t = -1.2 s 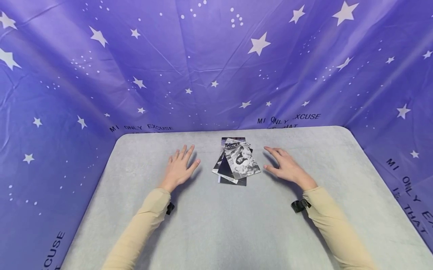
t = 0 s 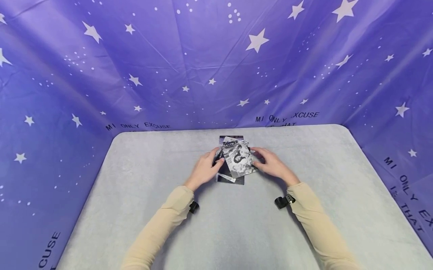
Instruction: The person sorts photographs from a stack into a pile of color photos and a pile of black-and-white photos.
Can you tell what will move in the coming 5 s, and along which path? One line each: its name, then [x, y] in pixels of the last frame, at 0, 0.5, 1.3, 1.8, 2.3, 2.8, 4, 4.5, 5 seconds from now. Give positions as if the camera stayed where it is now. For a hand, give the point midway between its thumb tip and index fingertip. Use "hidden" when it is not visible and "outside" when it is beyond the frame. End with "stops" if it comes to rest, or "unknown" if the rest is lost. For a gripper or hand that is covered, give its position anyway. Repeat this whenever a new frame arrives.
black-and-white photo of a reclining figure: [239, 159] [239, 159] [240, 159] [240, 158] [237, 158] [225, 160] [200, 164] [191, 167] [182, 171]
left hand: [224, 153] [231, 157] [231, 159] [229, 159] [226, 159] [215, 159] [190, 163] [181, 167] [171, 170]
right hand: [255, 156] [253, 155] [253, 159] [254, 156] [250, 157] [240, 159] [215, 162] [205, 165] [196, 169]

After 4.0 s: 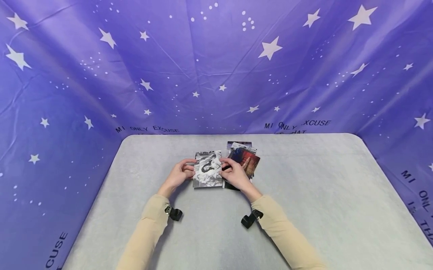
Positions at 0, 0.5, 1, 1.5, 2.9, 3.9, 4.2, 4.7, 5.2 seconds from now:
black-and-white photo of a reclining figure: [208, 169] [198, 171] [190, 175] [185, 179] stops
left hand: [198, 168] [188, 171] [179, 174] [174, 178] [174, 179] [180, 179] [184, 178] [193, 179] [200, 180]
right hand: [223, 167] [212, 171] [204, 174] [199, 178] [199, 180] [211, 177] [218, 174] [231, 171] [241, 166]

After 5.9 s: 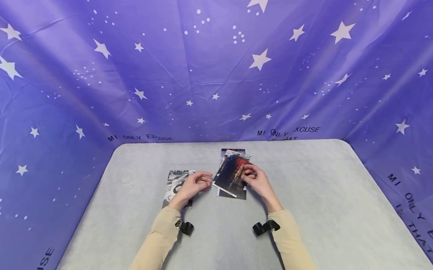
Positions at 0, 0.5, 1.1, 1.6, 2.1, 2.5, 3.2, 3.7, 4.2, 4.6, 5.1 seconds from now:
red and blue cityscape photo: [233, 175] [234, 175] [234, 175] [235, 175] [236, 176] [239, 176] [249, 179] [261, 181] [268, 180] [274, 181] [283, 183]
left hand: [214, 181] [221, 171] [224, 172] [226, 171] [227, 172] [231, 173] [240, 177] [251, 179] [260, 178] [267, 179] [276, 182]
right hand: [247, 173] [249, 177] [250, 178] [251, 178] [253, 177] [255, 176] [262, 177] [274, 180] [282, 178] [289, 180] [299, 181]

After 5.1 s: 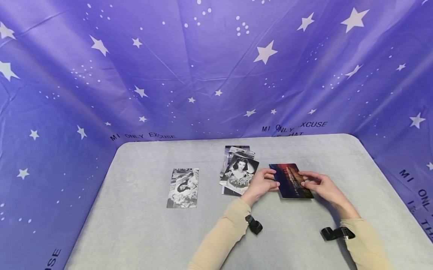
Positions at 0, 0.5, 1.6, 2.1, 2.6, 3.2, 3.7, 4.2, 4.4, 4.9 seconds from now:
left hand: [282, 180] [284, 180] [282, 182] [276, 184] [262, 178] [245, 170] [231, 167] [228, 169] stops
right hand: [306, 179] [307, 179] [307, 179] [299, 179] [292, 178] [276, 180] [264, 181] [260, 180] [259, 179] [257, 178]

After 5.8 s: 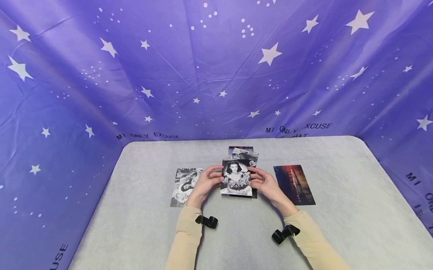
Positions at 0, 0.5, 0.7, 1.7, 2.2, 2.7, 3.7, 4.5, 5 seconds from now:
black-and-white portrait photo of a woman: [236, 177] [229, 177] [225, 177] [208, 182] [199, 185] [191, 187] [186, 188] stops
left hand: [227, 174] [219, 175] [215, 175] [198, 179] [189, 183] [181, 185] [175, 185] [178, 183] [187, 182]
right hand: [252, 177] [244, 175] [240, 175] [224, 180] [215, 183] [205, 185] [200, 186] [212, 183] [223, 179]

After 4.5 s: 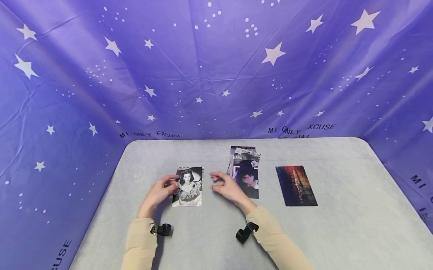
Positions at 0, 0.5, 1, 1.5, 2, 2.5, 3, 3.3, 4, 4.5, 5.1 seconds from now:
purple portrait photo: [245, 178] [245, 178] [245, 178] [245, 178] [245, 178] [245, 178] [245, 178] [246, 179] [250, 183] [254, 184] [262, 185]
left hand: [180, 182] [189, 182] [194, 182] [202, 183] [216, 180] [226, 182] [232, 180] [231, 180] [236, 183] [241, 183] [250, 184]
right hand: [214, 182] [225, 179] [235, 179] [247, 177] [264, 173] [266, 177] [264, 178] [264, 179] [266, 181] [270, 181] [278, 183]

